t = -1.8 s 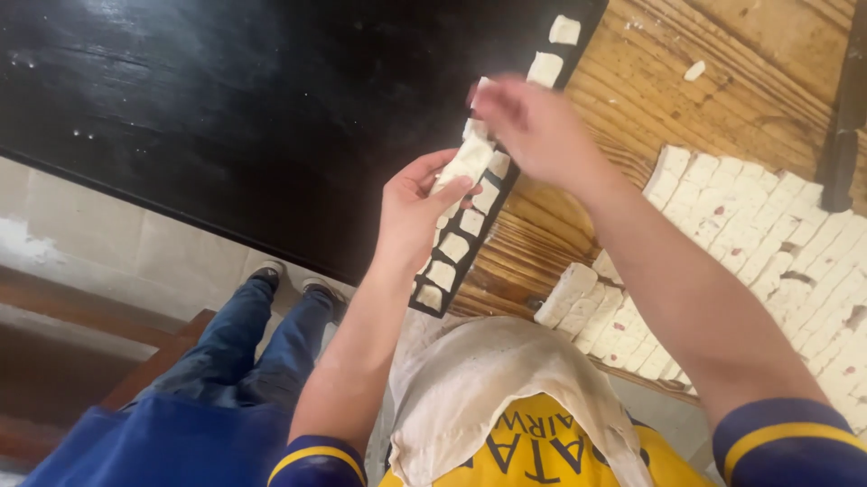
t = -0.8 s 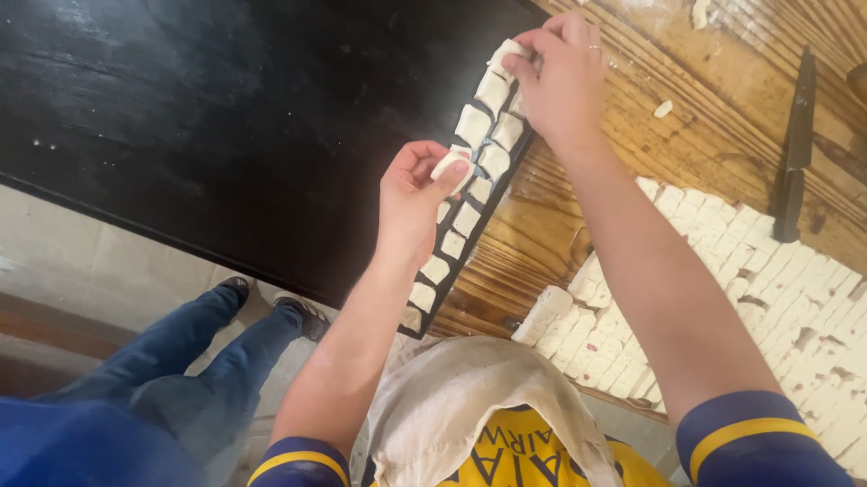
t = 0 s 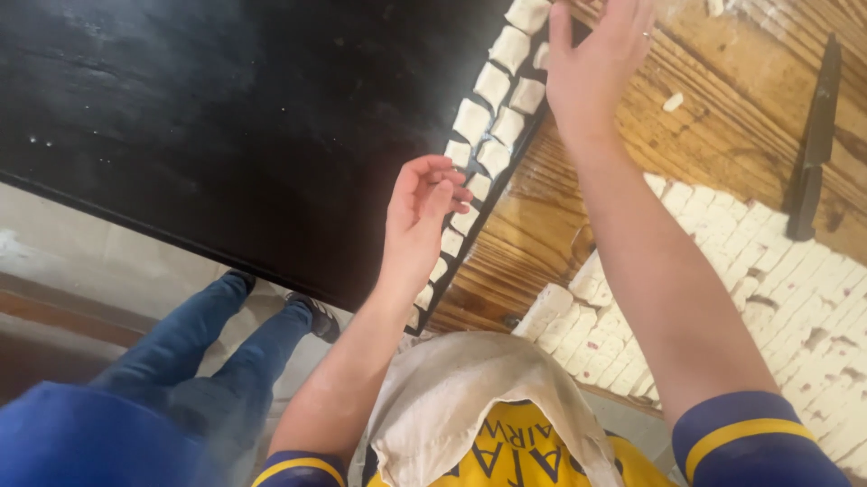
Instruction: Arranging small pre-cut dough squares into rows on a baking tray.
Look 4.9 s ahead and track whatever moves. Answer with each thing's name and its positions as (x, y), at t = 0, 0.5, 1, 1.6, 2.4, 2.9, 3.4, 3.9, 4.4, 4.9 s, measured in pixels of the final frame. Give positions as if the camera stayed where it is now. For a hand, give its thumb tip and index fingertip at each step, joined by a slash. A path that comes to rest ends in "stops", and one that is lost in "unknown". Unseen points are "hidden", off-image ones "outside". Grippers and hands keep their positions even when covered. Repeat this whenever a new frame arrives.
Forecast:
short pre-cut dough strip: (542, 313) (541, 320) (546, 335) (427, 319) (345, 324) (333, 328) (349, 313) (362, 291) (375, 258) hidden
left hand: (449, 182)/(453, 166) (525, 339)/(522, 288) (538, 375)/(547, 307) (431, 321)/(427, 294) (352, 334)/(340, 306) (337, 328)/(329, 304) (363, 307)/(352, 283) (364, 299)/(358, 275) (386, 269)/(375, 252) (426, 284)/(430, 270)
right hand: outside (544, 323)/(557, 287) (584, 305)/(566, 292) (463, 276)/(465, 259) (358, 286)/(351, 280) (352, 283)/(358, 261) (365, 269)/(359, 255) (370, 282)/(361, 269) (378, 256)/(373, 237) (506, 184)/(495, 163)

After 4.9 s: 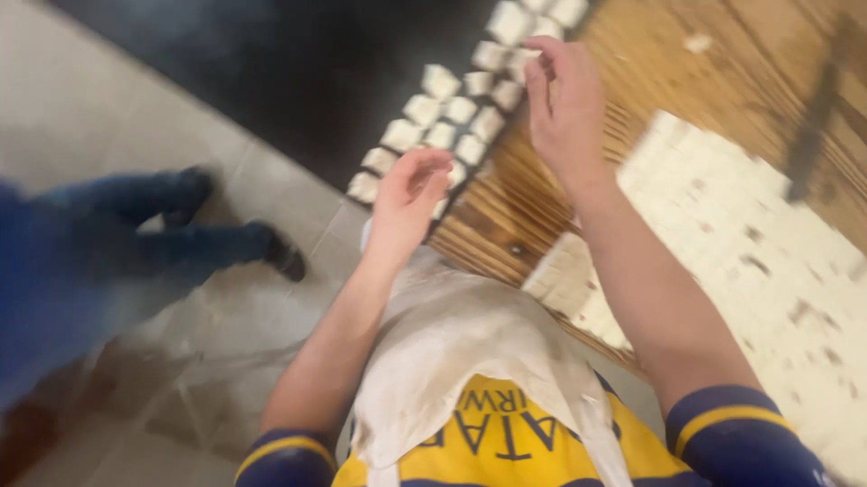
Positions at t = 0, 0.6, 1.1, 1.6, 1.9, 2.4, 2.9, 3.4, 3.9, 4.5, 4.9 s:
long pre-cut dough strip: (643, 156) (640, 178) (635, 186) (459, 140) (372, 119) (403, 118) (414, 108) (422, 87) (438, 45) (417, 46) hidden
left hand: (445, 174)/(450, 162) (628, 225)/(624, 153) (642, 210)/(652, 177) (473, 143)/(477, 114) (380, 105)/(382, 95) (419, 86)/(427, 84) (429, 74)/(431, 71) (432, 53)/(433, 52) (433, 28)/(435, 13) (420, 33)/(422, 7) (334, 165)/(339, 160)
right hand: (535, 64)/(526, 45) (646, 179)/(673, 161) (692, 170)/(678, 154) (550, 109)/(562, 81) (445, 60)/(447, 45) (464, 25)/(456, 17) (474, 3)/outside (465, 6)/(466, 0) (441, 18)/(440, 2) outside (582, 113)/(585, 88)

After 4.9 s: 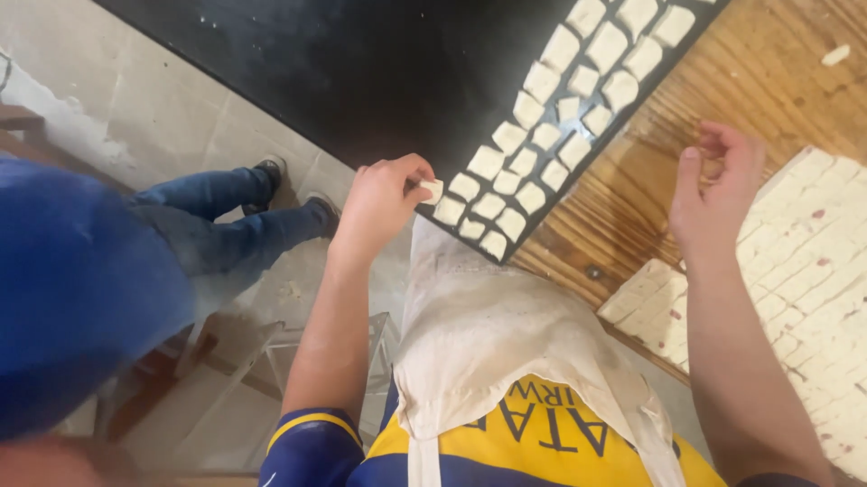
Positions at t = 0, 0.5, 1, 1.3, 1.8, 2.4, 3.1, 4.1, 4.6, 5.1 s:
short pre-cut dough strip: (633, 291) (633, 291) (648, 302) (626, 280) (412, 219) (419, 188) (447, 139) hidden hidden hidden
long pre-cut dough strip: (783, 187) (783, 187) (783, 187) (783, 187) (783, 187) (783, 187) (783, 187) (783, 187) (770, 220) (844, 235)
left hand: (425, 190)/(430, 185) (532, 232)/(538, 220) (618, 329)/(633, 296) (621, 300)/(629, 279) (411, 233)/(409, 210) (421, 196)/(423, 167) (446, 143)/(436, 134) (495, 116)/(508, 111) (742, 254)/(755, 187) (809, 275)/(828, 246)
right hand: (696, 150)/(704, 124) (648, 284)/(661, 248) (662, 310)/(682, 282) (666, 267)/(658, 254) (443, 172)/(445, 159) (442, 144)/(448, 130) (455, 121)/(453, 106) (826, 188)/(825, 167) (801, 209)/(827, 173) outside

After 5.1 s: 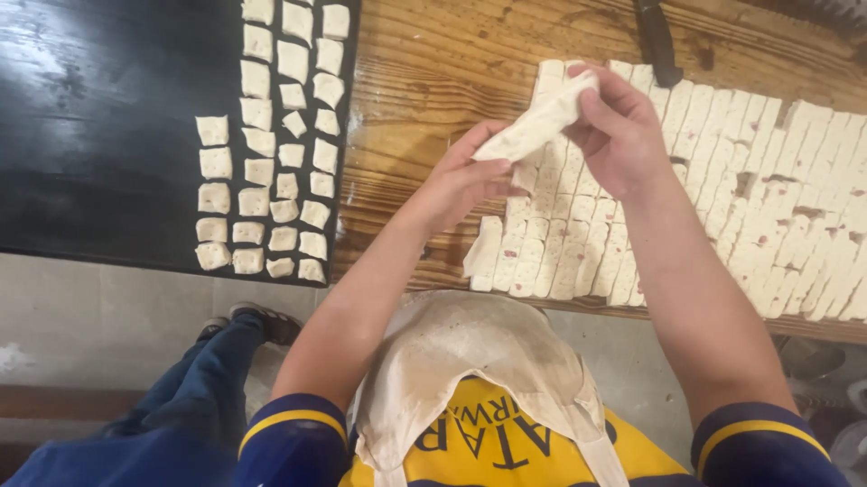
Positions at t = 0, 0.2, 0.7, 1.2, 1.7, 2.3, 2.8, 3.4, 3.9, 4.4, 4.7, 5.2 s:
long pre-cut dough strip: (536, 122) (492, 129) (254, 198) (192, 143) (184, 105) (185, 44) hidden hidden hidden hidden hidden hidden
small rectangular dough piece: (482, 248) (482, 248) (482, 248) (482, 248) (482, 248) (482, 248) (482, 248) (425, 255) (406, 259) (155, 209) (95, 217) (72, 256)
left hand: (513, 168)/(523, 137) (497, 154)/(497, 112) (249, 206)/(245, 178) (184, 147)/(187, 128) (165, 105)/(167, 81) (158, 45)/(156, 26) (163, 112)/(168, 97) (356, 226)/(357, 206) (413, 273)/(412, 248) (205, 209)/(213, 200) (156, 219)/(159, 203) (122, 255)/(118, 247)
right hand: (580, 94)/(569, 80) (526, 113)/(522, 99) (286, 103)/(278, 79) (176, 114)/(181, 119) (169, 11)/outside (167, 33)/(173, 26) outside (439, 277)/(435, 229) (422, 266)/(419, 239) outside outside outside

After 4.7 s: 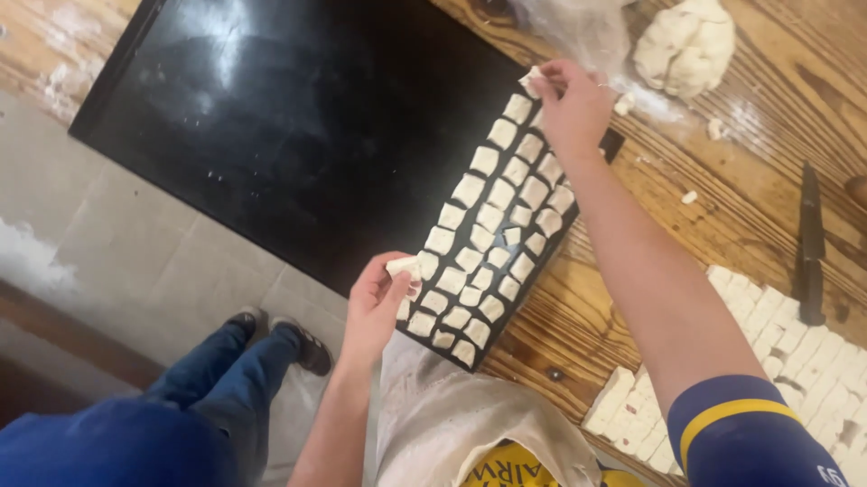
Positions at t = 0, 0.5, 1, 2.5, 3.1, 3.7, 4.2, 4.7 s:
small rectangular dough piece: (402, 268) (356, 281) (376, 293) stops
short pre-cut dough strip: (608, 400) (608, 400) (608, 400) (564, 421) (503, 392) (450, 332) (364, 325) (380, 300)
left hand: (406, 273)/(411, 260) (358, 286)/(356, 278) (359, 295)/(380, 293) (573, 464)/(571, 437) (500, 435)/(501, 420) (454, 343)/(452, 317) (364, 340)/(357, 314) (385, 306)/(381, 285)
right hand: (535, 79)/(540, 74) (538, 78)/(551, 67) (625, 271)/(637, 252) (586, 369)/(564, 359) (514, 341)/(507, 327) (511, 273)/(503, 252) (404, 260)/(407, 238) (388, 271)/(387, 261)

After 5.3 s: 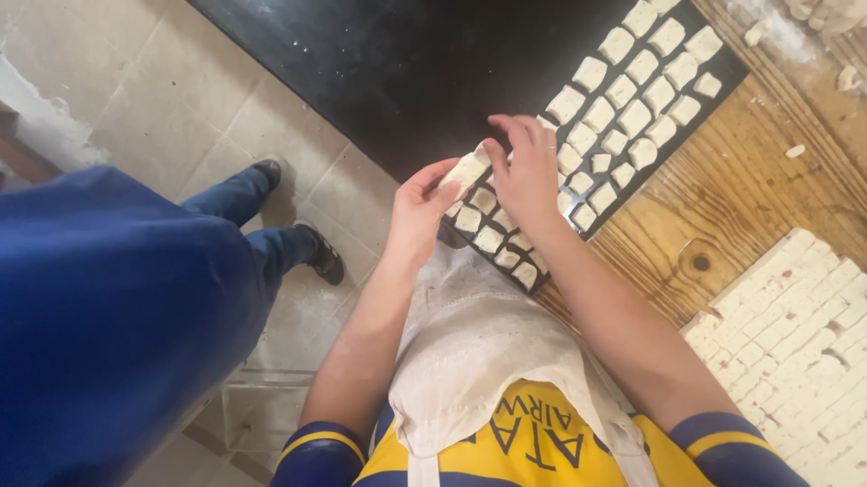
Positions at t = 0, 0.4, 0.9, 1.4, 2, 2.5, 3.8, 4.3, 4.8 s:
black baking tray: (474, 95) (474, 95) (474, 95) (468, 32) (512, 98) (521, 136) stops
long pre-cut dough strip: (759, 271) (759, 271) (759, 271) (759, 271) (759, 271) (759, 271) (794, 313) (577, 234) (551, 195)
left hand: (458, 184)/(454, 162) (474, 160)/(463, 149) (432, 88)/(439, 73) outside outside (589, 249)/(599, 226) (831, 344)/(839, 318) (613, 260)/(600, 217) (584, 205)/(568, 167)
right hand: (486, 138)/(493, 120) (495, 125)/(508, 103) (518, 89)/(531, 67) (583, 249)/(609, 233) (611, 319)/(627, 296) (725, 355)/(744, 331) outside/(860, 308) (648, 251)/(645, 232) (609, 184)/(619, 179)

